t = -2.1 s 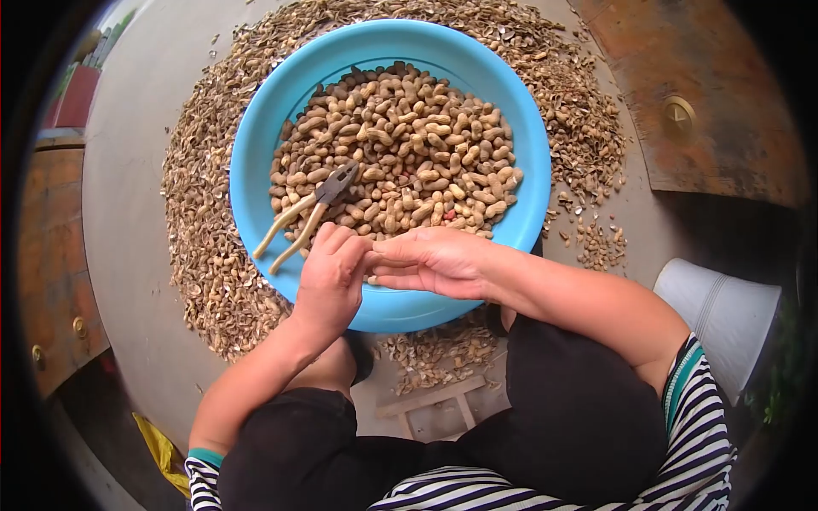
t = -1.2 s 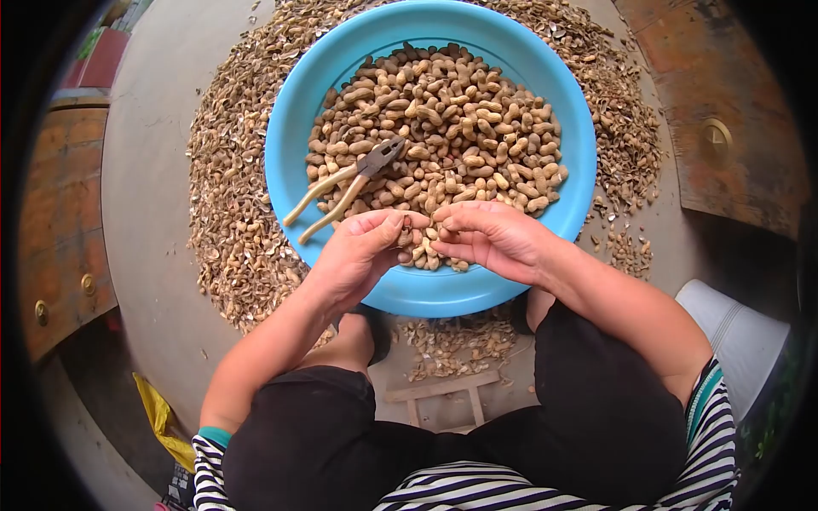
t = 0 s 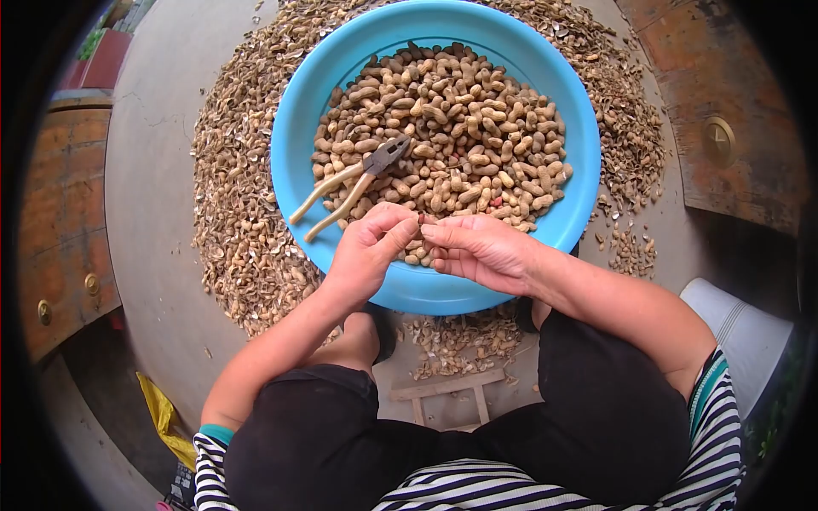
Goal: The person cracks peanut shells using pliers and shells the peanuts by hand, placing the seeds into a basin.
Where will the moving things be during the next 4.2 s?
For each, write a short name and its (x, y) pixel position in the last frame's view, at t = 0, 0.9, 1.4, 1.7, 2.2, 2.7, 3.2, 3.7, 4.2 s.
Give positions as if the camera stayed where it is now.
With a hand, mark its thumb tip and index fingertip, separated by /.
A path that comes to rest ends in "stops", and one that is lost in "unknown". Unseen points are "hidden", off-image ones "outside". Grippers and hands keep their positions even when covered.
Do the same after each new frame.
peanut in shell: (422, 224) (409, 235) (427, 251) (437, 290) hidden hidden hidden hidden hidden
left hand: (415, 224)/(426, 227) (400, 213)/(421, 223) (401, 218)/(397, 206) (396, 225)/(392, 211) (390, 219)/(391, 223) (395, 223)/(389, 253) (396, 236)/(378, 258) (381, 245)/(382, 249) (325, 203)/(327, 203)
right hand: (430, 224)/(422, 238) (419, 237)/(410, 243) (431, 260)/(430, 259) (440, 294)/(431, 291) (444, 225)/(439, 217) (449, 202)/(445, 197) (426, 265)/(427, 263) (418, 323)/(417, 313) (470, 215)/(466, 205)

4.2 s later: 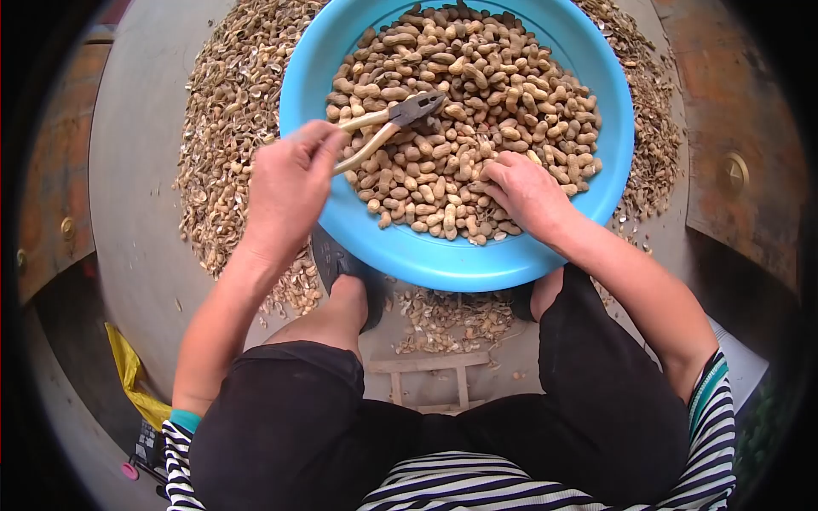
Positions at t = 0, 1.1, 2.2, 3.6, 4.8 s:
peanut in shell: hidden (440, 218) (452, 196) (455, 196) (453, 267)
left hand: (346, 146)/(346, 147) (434, 226)/(442, 214) (448, 185)/(456, 191) (457, 201)/(465, 198) (414, 170)/(425, 177)
right hand: (495, 189)/(493, 178) (460, 210)/(434, 224) (466, 204)/(441, 203) (457, 200)/(438, 209) (457, 283)/(433, 257)

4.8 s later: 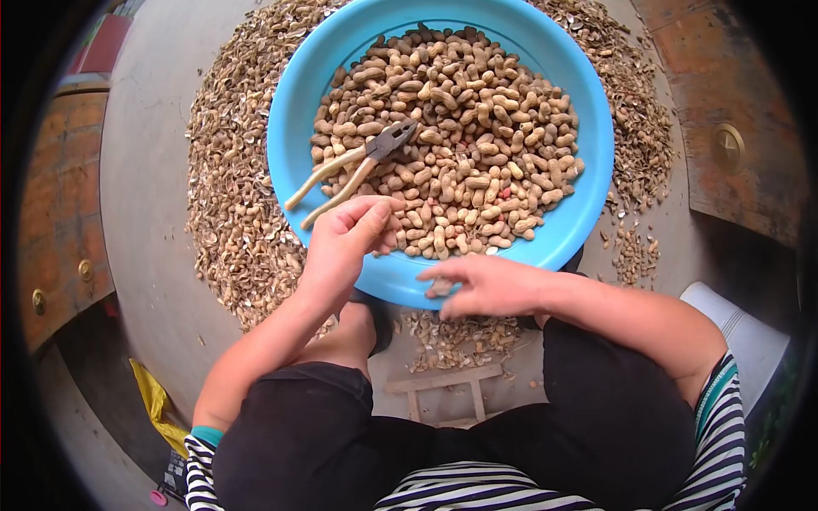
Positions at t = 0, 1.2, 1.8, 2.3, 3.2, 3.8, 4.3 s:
peanut in shell: hidden (407, 217) (404, 215) (392, 205) hidden hidden hidden
left hand: (386, 203)/(401, 206) (403, 227)/(410, 226) (396, 215)/(404, 225) (386, 203)/(404, 210) (413, 237)/(396, 239) (411, 270)/(417, 260) (402, 215)/(406, 197)
right hand: (443, 302)/(421, 279) (413, 227)/(406, 221) (421, 215)/(415, 218) (446, 218)/(438, 215) (484, 187)/(481, 176) (467, 171)/(479, 163) (421, 209)/(418, 198)

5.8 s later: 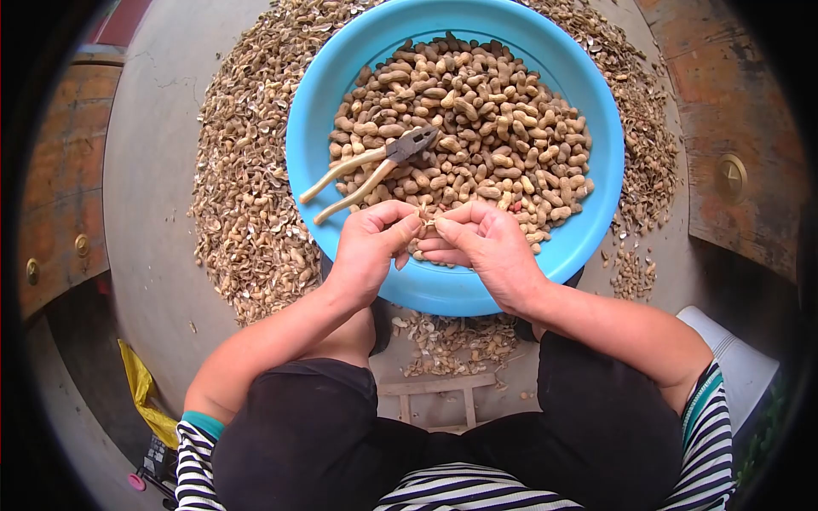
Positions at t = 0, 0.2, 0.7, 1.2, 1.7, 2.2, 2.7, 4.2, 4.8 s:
peanut in shell: (428, 218) (429, 221) (437, 239) (440, 243) (431, 222) (437, 215) (436, 219) (440, 232) hidden
left hand: (417, 217)/(425, 222) (420, 216)/(430, 220) (426, 244)/(429, 234) (438, 252)/(427, 252) (431, 228)/(430, 245) (431, 220)/(437, 235) (434, 213)/(442, 231) (443, 239)/(435, 230) (427, 237)/(420, 233)
right hand: (445, 219)/(436, 222) (446, 215)/(435, 220) (451, 236)/(434, 243) (451, 243)/(432, 254) (443, 225)/(423, 232) (449, 214)/(428, 223) (444, 215)/(424, 223) (448, 227)/(434, 243) (507, 223)/(501, 204)

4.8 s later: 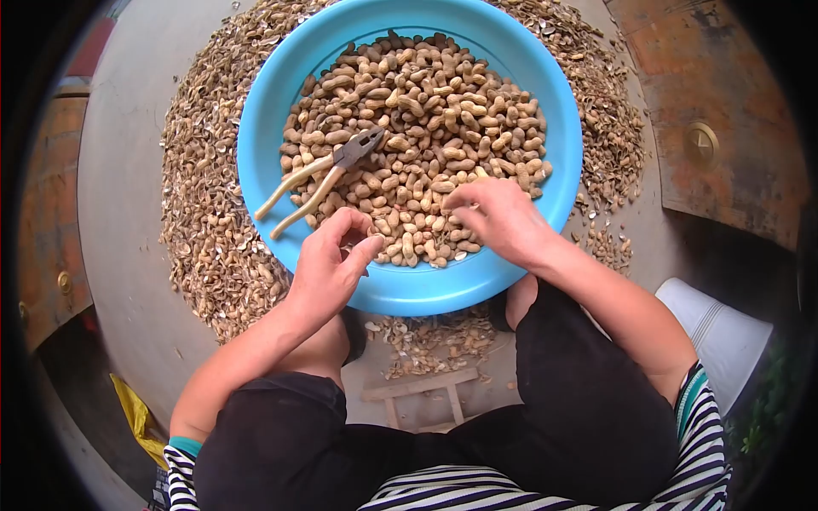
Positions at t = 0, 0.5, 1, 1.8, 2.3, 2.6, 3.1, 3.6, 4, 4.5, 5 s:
peanut in shell: hidden (461, 192) (398, 226) (393, 224) (397, 236) (396, 236) (394, 237) (391, 241) (391, 241) (395, 241) (415, 235)
left hand: (377, 240)/(370, 237) (386, 229)/(381, 209) (394, 236)/(398, 220) (388, 225)/(396, 222) (392, 235)/(401, 235) (385, 231)/(402, 234) (397, 242)/(395, 231) (387, 244)/(389, 240) (388, 242)/(392, 240) (396, 247)/(393, 245) (386, 241)/(387, 241)
right hand: (461, 216)/(453, 198) (466, 185)/(460, 187) (420, 223)/(407, 230) (408, 230)/(396, 238) (402, 248)/(399, 260) (411, 239)/(402, 252) (407, 239)/(394, 247) (403, 243)/(390, 258) (403, 239)/(391, 251) (399, 244)/(395, 261) (423, 224)/(411, 240)

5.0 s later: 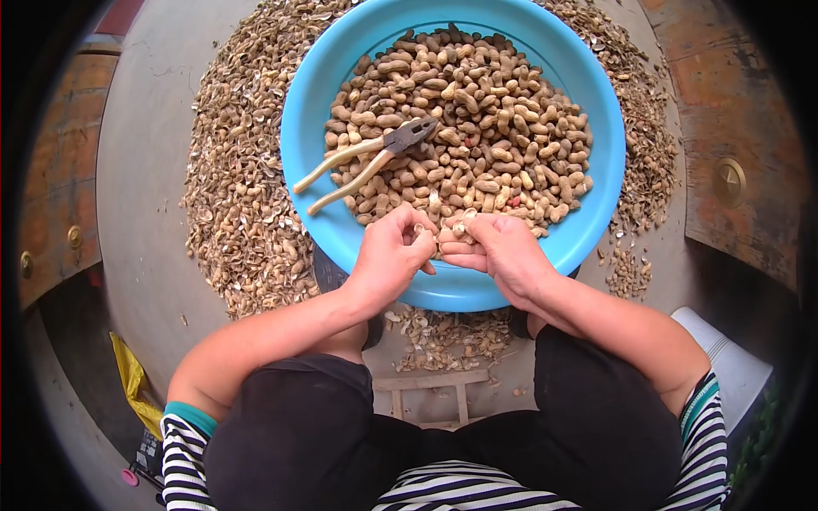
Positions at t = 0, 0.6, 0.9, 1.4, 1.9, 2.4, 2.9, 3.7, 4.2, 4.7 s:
left hand: (431, 232)/(431, 232) (427, 278)/(430, 274) (424, 325)/(435, 316) (432, 238)/(459, 223) (409, 234)/(421, 221) (442, 242)/(456, 228) (395, 238)/(411, 223) stops
right hand: (469, 220)/(455, 235) (467, 354)/(432, 336) (476, 340)/(470, 344) (498, 230)/(492, 211) (529, 196)/(521, 180) (544, 167)/(540, 160) (488, 205)/(472, 192) (527, 180)/(519, 172) (471, 214)/(458, 205) (455, 199)/(461, 194)

